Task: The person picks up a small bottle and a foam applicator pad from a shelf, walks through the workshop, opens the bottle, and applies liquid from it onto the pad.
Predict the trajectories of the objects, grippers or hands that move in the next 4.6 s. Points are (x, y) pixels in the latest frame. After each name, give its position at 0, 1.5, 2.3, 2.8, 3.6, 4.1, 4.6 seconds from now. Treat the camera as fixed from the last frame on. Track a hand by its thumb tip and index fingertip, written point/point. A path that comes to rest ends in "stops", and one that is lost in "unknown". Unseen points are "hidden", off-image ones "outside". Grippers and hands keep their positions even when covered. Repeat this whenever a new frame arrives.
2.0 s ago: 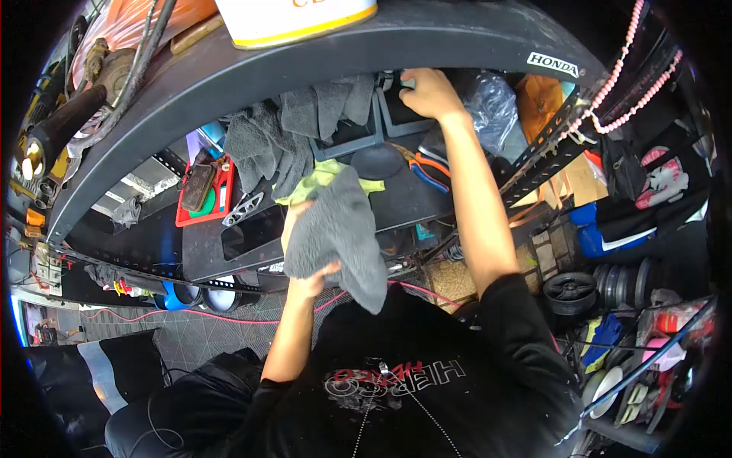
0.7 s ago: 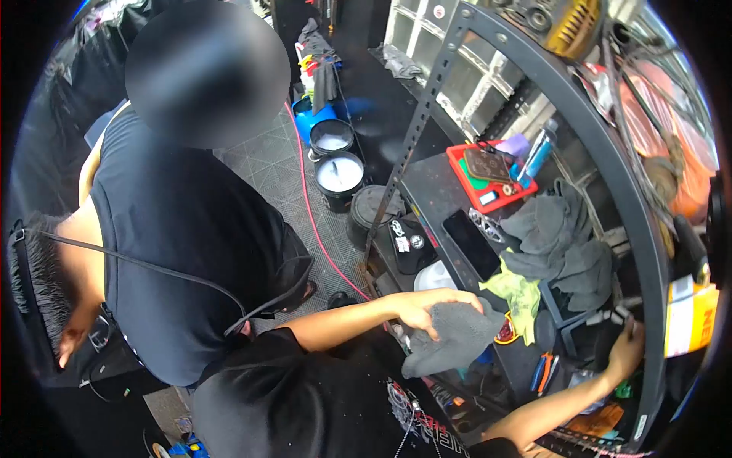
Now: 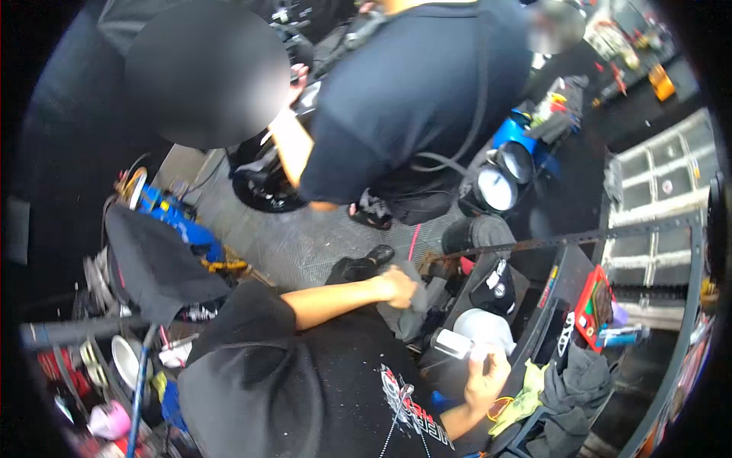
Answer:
grey microfiber cloth: (405, 307) (285, 48) (279, 51) stops
small bottle with white cap and blue-white label: (455, 345) (289, 241) (369, 276) (343, 257) (345, 259) (425, 213) (461, 146)
round black foam applicator pad: hidden (274, 266) hidden hidden (469, 217) (483, 214) (526, 163)
left hand: (405, 303)/(409, 288) (292, 53)/(282, 29) (372, 289)/(380, 279) (347, 270)/(347, 261) (354, 269)/(355, 262) (442, 222)/(441, 216) (477, 151)/(474, 147)
right hand: (472, 352)/(477, 350) (291, 238)/(297, 238) (419, 276)/(421, 278) (462, 258)/(473, 245) (464, 214)/(473, 207) (497, 199)/(483, 201) (540, 162)/(528, 155)

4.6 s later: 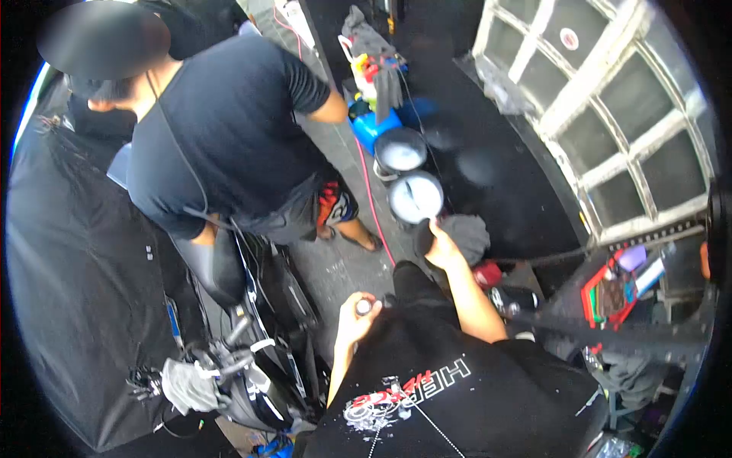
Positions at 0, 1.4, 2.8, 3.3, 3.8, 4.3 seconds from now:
small bottle with white cap and blue-white label: (363, 307) (323, 89) (272, 50) (248, 34) (236, 52) (220, 67)
round black foam applicator pad: (423, 238) (337, 54) (292, 10) (288, 11) (270, 21) (240, 27)
left hand: (379, 305)/(372, 302) (326, 90)/(323, 92) (276, 48)/(273, 51) (253, 29)/(252, 34) (238, 51)/(237, 52) (220, 64)/(223, 67)
right hand: (433, 217)/(415, 223) (333, 53)/(334, 55) (290, 9)/(293, 11) (284, 11)/(285, 14) (264, 24)/(268, 23) (237, 28)/(237, 30)

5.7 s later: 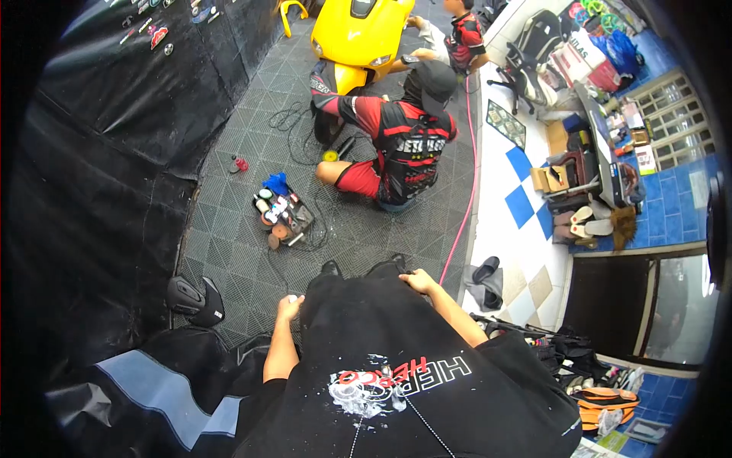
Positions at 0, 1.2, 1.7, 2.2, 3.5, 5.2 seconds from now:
small bottle with white cap and blue-white label: (292, 301) (292, 302) (294, 298) (294, 300) hidden (271, 281)
left hand: (303, 297)/(299, 301) (303, 293)/(300, 303) (297, 287)/(300, 299) (310, 296)/(301, 297) (300, 286)/(305, 297) (277, 274)/(281, 280)

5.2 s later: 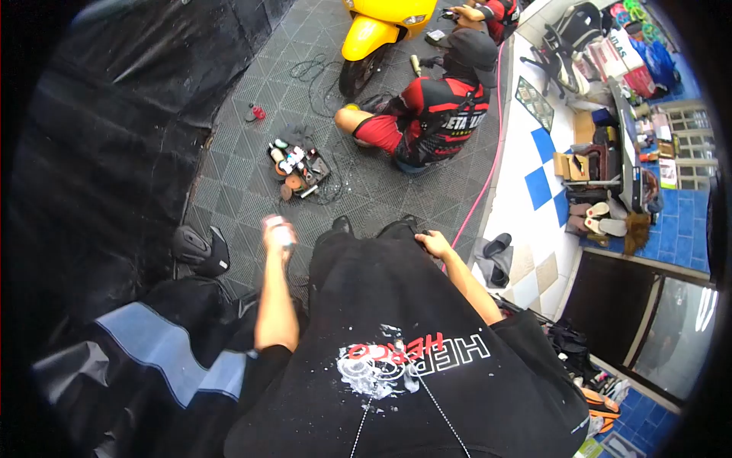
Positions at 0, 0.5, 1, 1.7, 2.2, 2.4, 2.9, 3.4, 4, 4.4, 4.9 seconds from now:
small bottle with white cap and blue-white label: (281, 234) (259, 224) (279, 224) (365, 221) (459, 189) (526, 162) (477, 175) (409, 213) (399, 242) (388, 242) (386, 253)
round black foam applicator pad: (422, 237) (423, 241) (425, 237) (388, 228) (485, 195) (551, 180) (506, 188) (440, 214) (425, 230) (407, 224) (412, 251)
left hand: (289, 226)/(292, 233) (242, 219)/(247, 217) (246, 209)/(256, 210) (370, 219)/(358, 187) (389, 222)/(384, 180) (388, 215)/(383, 185) (387, 198)/(391, 177) (409, 220)/(413, 206) (418, 258)/(418, 240) (402, 246)/(398, 233) (404, 276)/(404, 269)
right hand: (415, 236)/(421, 240) (417, 238)/(424, 244) (415, 235)/(423, 234) (375, 249)/(375, 192) (443, 220)/(483, 156) (493, 190)/(564, 136) (459, 203)/(507, 147) (421, 219)/(430, 204) (410, 217)/(426, 226) (393, 218)/(405, 225) (395, 245)/(418, 241)

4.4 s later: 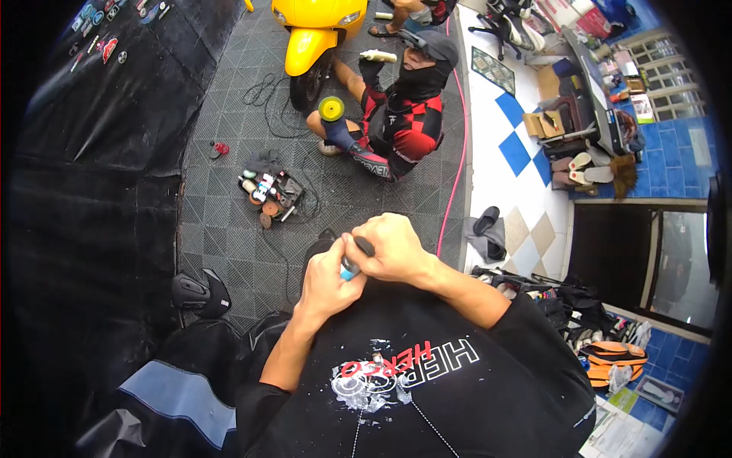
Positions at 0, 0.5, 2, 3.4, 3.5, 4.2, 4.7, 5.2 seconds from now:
small bottle with white cap and blue-white label: (349, 268) (346, 282) hidden (552, 46) (541, 30) outside outside hidden
round black foam applicator pad: (364, 246) (370, 276) (434, 231) (568, 54) (566, 47) outside outside outside
left hand: (365, 268)/(357, 256) (372, 298)/(370, 291) (431, 248)/(434, 230) (557, 49)/(551, 45) (548, 33)/(541, 33) outside outside outside
right hand: (348, 245)/(363, 247) (351, 274)/(373, 266) (431, 251)/(417, 210) (569, 49)/(565, 52) (566, 42)/(562, 44) outside outside outside

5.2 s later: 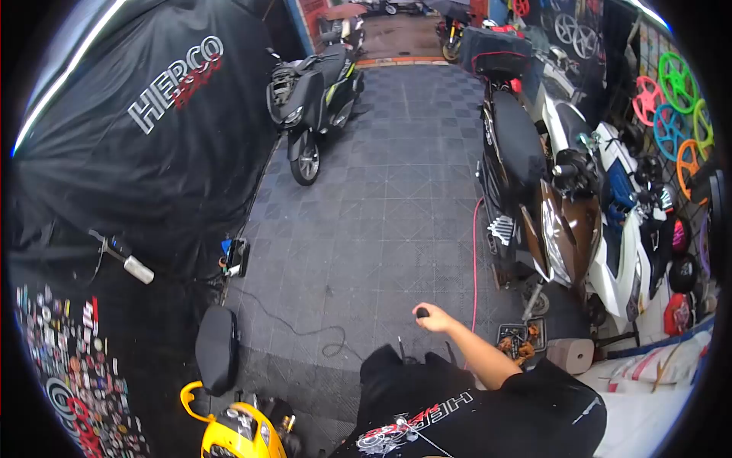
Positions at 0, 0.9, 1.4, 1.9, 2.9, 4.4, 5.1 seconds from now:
round black foam applicator pad: (422, 314) (451, 119) (452, 79) (482, 72) (529, 64) hidden hidden
left hand: (351, 412)/(350, 413) (377, 93)/(377, 93) (401, 98)/(400, 101) (431, 33)/(430, 36) (511, 73)/(509, 73) (567, 106)/(565, 110) (568, 109)/(566, 112)
right hand: (417, 321)/(414, 314) (456, 173)/(457, 180) (448, 77)/(451, 80) (458, 95)/(456, 98) (527, 64)/(531, 65) (611, 109)/(609, 110) (608, 110)/(607, 113)

